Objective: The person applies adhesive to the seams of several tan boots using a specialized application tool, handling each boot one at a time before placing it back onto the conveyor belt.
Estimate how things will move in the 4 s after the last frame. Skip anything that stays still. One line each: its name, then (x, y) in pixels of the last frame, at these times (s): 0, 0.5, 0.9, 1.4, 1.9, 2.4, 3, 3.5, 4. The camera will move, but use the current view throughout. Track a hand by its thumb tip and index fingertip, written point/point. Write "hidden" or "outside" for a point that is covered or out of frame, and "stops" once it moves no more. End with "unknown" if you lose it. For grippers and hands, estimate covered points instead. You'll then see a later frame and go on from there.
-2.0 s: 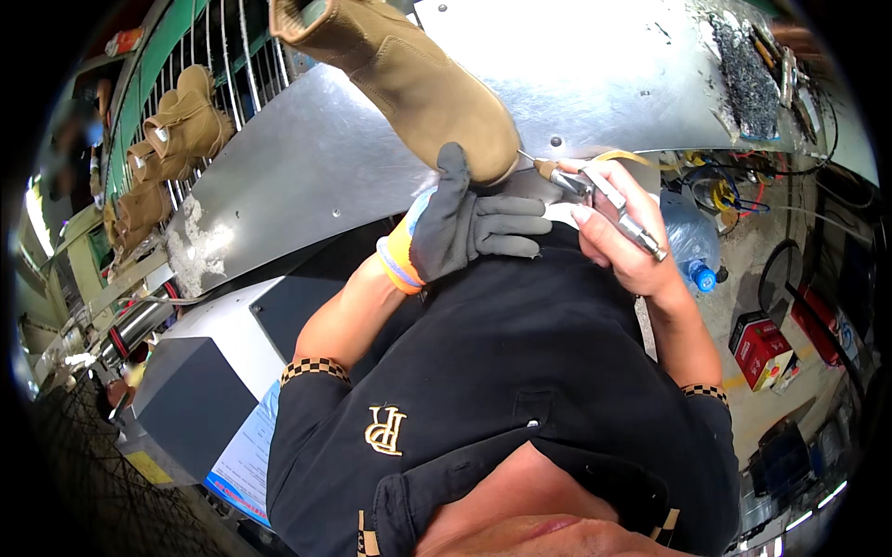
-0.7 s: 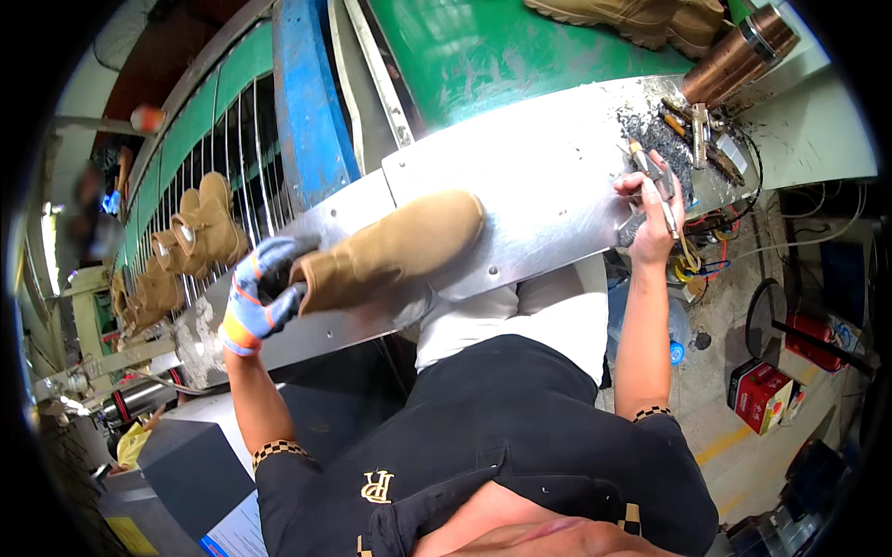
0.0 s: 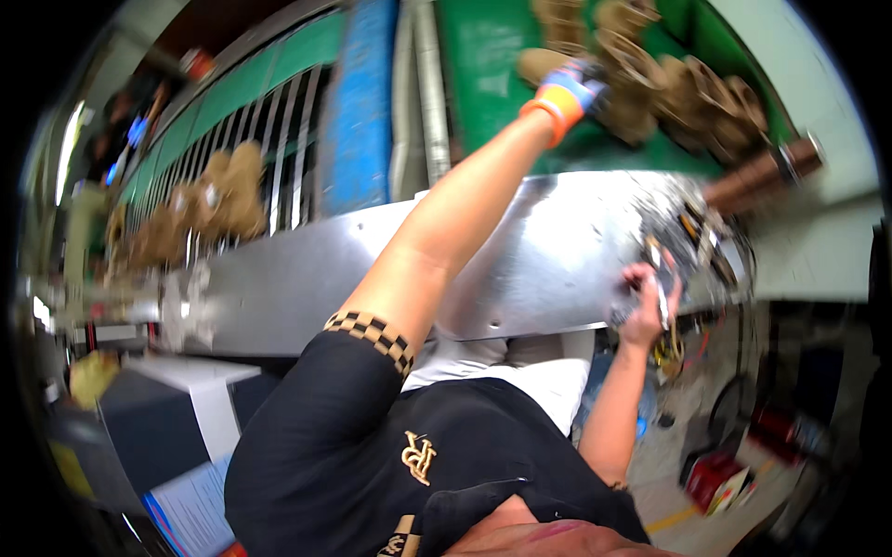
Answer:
metal adhesive applicator gun with yellow hose: (658, 278) (674, 287) (669, 292) (662, 279) (639, 338) (478, 246) (495, 281) (490, 313) (477, 304)
tan suede boot: (609, 84) (635, 101) stops
tan suede boot: (244, 191) (258, 185) (301, 176) (351, 276) (346, 341) (354, 288) (367, 255) (378, 260) (370, 250)
left hand: (606, 88)/(600, 79) (253, 161)/(227, 162) (326, 222)/(320, 211) (460, 242)/(474, 196) (336, 274)/(300, 194) (396, 211)/(380, 129) (367, 155)/(376, 102) (314, 149)/(338, 125) (270, 233)/(293, 224)
right hand: (651, 278)/(664, 254) (669, 284)/(679, 259) (668, 280)/(681, 256) (657, 278)/(672, 253) (627, 329)/(639, 298) (459, 272)/(446, 201) (475, 290)/(478, 247) (478, 319)/(474, 283) (460, 305)/(460, 272)

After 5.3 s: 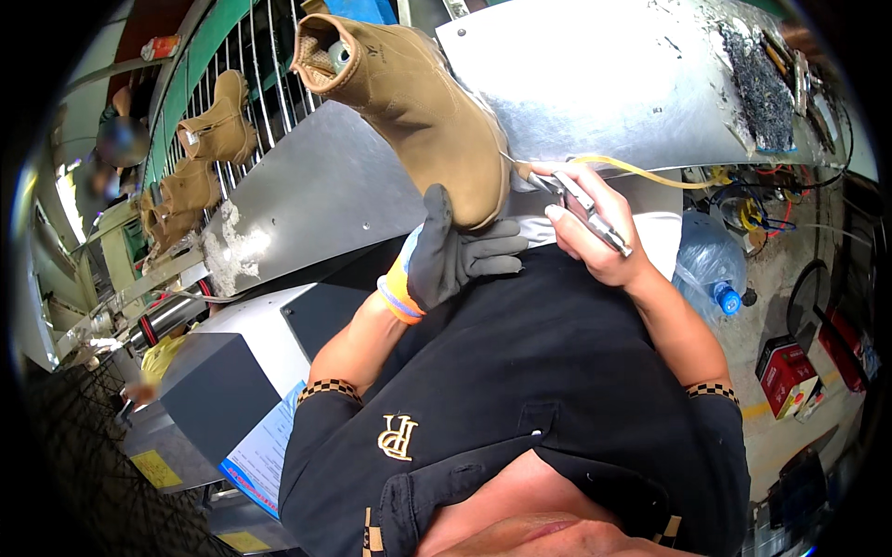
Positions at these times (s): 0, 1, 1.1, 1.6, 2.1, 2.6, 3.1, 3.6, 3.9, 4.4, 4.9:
metal adhesive applicator gun with yellow hose: (574, 205) (616, 169) (629, 162) (700, 80) stops
tan suede boot: (418, 118) (435, 151) (431, 144) (440, 135) hidden outside stops
tan suede boot: (219, 125) (219, 125) (219, 125) (219, 125) (219, 125) (219, 125) (219, 125) (219, 125) (219, 125) (246, 91) (370, 134)
left hand: (432, 183)/(502, 196) (581, 122)/(608, 146) (553, 187)/(562, 146) (338, 135)/(348, 119) unknown
right hand: (557, 211)/(538, 174) (594, 174)/(595, 130) (612, 166)/(609, 124) (704, 105)/(716, 54) (695, 116)/(715, 68) (666, 104)/(713, 64) (680, 102)/(703, 78) (692, 101)/(709, 79) (700, 110)/(715, 81) (696, 116)/(717, 83) (680, 111)/(709, 73)

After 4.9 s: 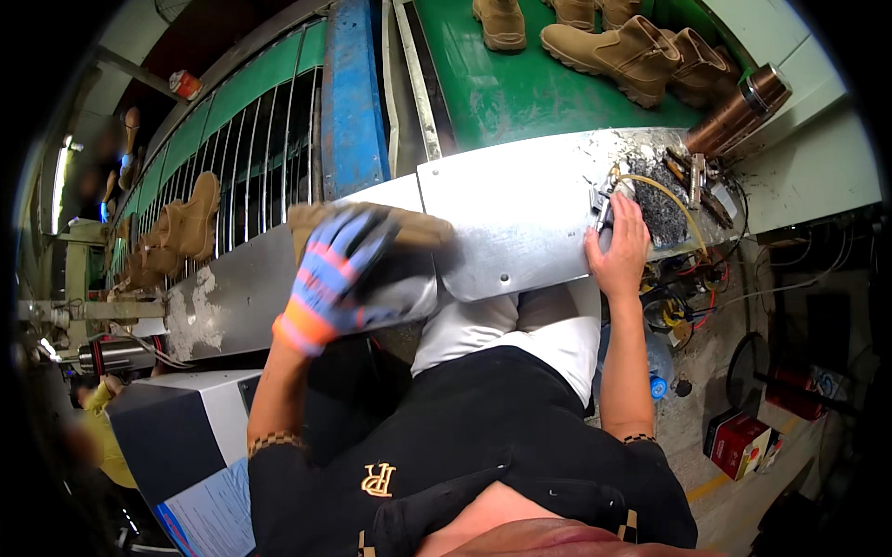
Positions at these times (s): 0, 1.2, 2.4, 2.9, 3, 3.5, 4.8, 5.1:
metal adhesive applicator gun with yellow hose: (605, 206) (540, 251) (483, 256) (481, 255) (480, 252) (448, 238) (505, 313) (536, 304)
tan suede boot: (374, 237) (366, 228) (372, 218) (358, 235) (356, 234) (347, 235) (392, 238) (402, 235)
left hand: (399, 304)/(397, 225) (383, 182)/(359, 107) (307, 128)/(320, 100) (261, 191)/(288, 182) (260, 202)/(286, 194) (277, 281)/(297, 274) (397, 291)/(444, 321) (434, 282)/(484, 311)
right hand: (593, 233)/(616, 198) (534, 265)/(531, 211) (475, 264)/(470, 232) (467, 262)/(468, 247) (465, 258)/(463, 238) (433, 240)/(432, 220) (494, 322)/(485, 295) (522, 318)/(514, 296)

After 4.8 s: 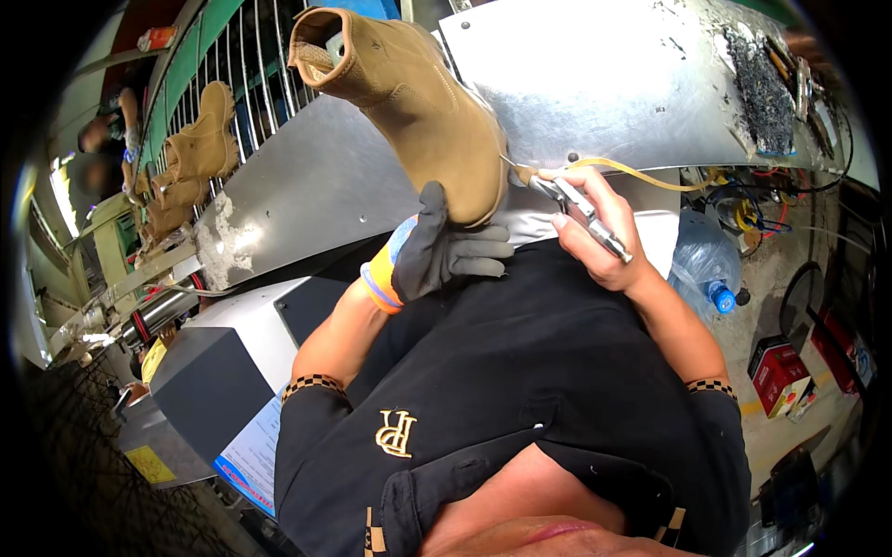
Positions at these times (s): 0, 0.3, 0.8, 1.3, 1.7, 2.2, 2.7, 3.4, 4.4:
metal adhesive applicator gun with yellow hose: (576, 209) (620, 205) (668, 186) (612, 200) (780, 155) (756, 126) (759, 127) (765, 128) (766, 113)
tan suede boot: (415, 114) (427, 109) (442, 106) (440, 102) (457, 97) (519, 39) hidden hidden hidden
tan suede boot: (205, 136) (205, 136) (205, 136) (205, 136) (205, 136) (205, 136) (205, 136) (235, 120) (268, 193)
left hand: (428, 183)/(495, 210) (476, 168)/(546, 199) (552, 114)/(631, 168) (583, 129)/(603, 154) (300, 129)/(287, 58) (411, 5)/outside outside (204, 127)/(193, 144) (396, 115)/(363, 53)
right hand: (560, 220)/(547, 181) (599, 219)/(588, 187) (645, 192)/(642, 162) (602, 204)/(613, 165) (761, 149)/(766, 124) (744, 118)/(757, 100) (744, 112)/(756, 95) (759, 119)/(773, 104) (754, 112)/(766, 87)

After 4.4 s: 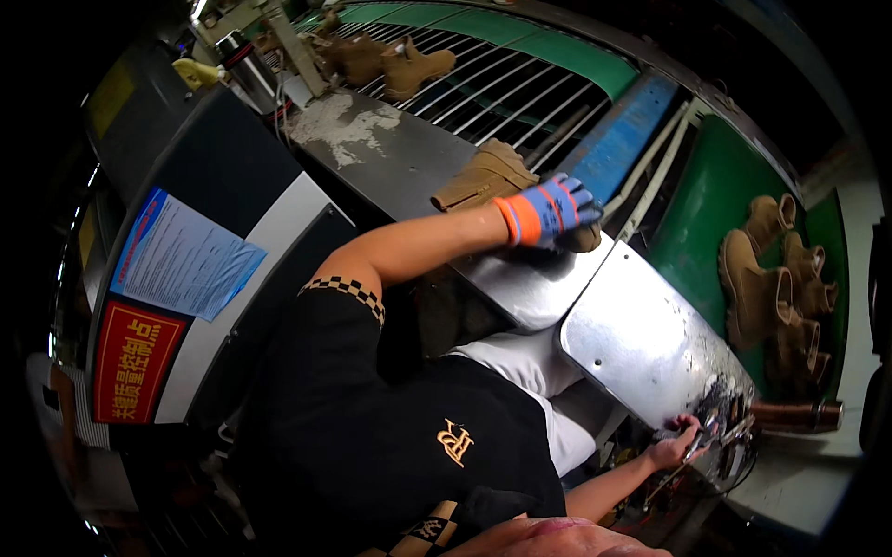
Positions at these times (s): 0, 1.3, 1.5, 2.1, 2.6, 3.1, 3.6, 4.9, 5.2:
metal adhesive applicator gun with yellow hose: (701, 432) (681, 299) (661, 315) (609, 342) (607, 335) (595, 315) (587, 318) (635, 396) (611, 381)
tan suede boot: (502, 188) (648, 235) (649, 229) (618, 243) (577, 231) (542, 224) (555, 247) (568, 266) (563, 285)
left hand: (556, 248)/(594, 212) (652, 221)/(669, 177) (649, 199)/(660, 167) (612, 142)/(623, 146) (544, 134)/(557, 152) (479, 198)/(480, 214) (505, 262)/(501, 310) (595, 323)/(590, 392) (608, 354)/(604, 381)
right hand: (696, 426)/(714, 420) (665, 296)/(686, 269) (648, 313)/(659, 297) (600, 341)/(616, 320) (598, 332)/(605, 322) (589, 309)/(601, 294) (581, 312)/(592, 297) (620, 386)/(623, 375) (601, 378)/(620, 364)

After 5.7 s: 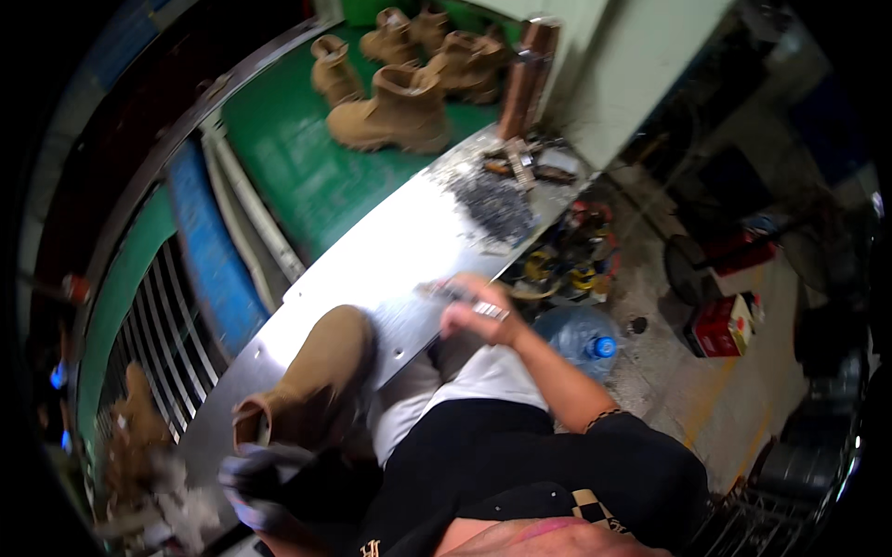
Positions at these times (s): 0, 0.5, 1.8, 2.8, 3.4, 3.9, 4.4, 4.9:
metal adhesive applicator gun with yellow hose: (464, 298) (478, 242) (497, 241) (490, 230) (509, 226) (387, 327) (298, 299) (334, 301)
tan suede boot: (309, 383) (317, 353) (353, 147) stops
tan suede boot: (137, 414) (137, 414) (159, 401) (223, 428) (257, 405) (239, 401) (219, 392) (214, 379)
left hand: (297, 477)/(283, 433) (241, 348)/(249, 332) (133, 396)/(126, 405) (221, 352)/(179, 330) (211, 412)/(159, 384) (245, 351)/(201, 291) (233, 330)/(206, 253) (226, 304)/(214, 235)
right hand: (453, 312)/(439, 292) (470, 246)/(464, 221) (484, 240)/(485, 216) (481, 236)/(477, 206) (500, 236)/(500, 212) (389, 351)/(361, 308) (294, 323)/(270, 281) (333, 320)/(314, 280)

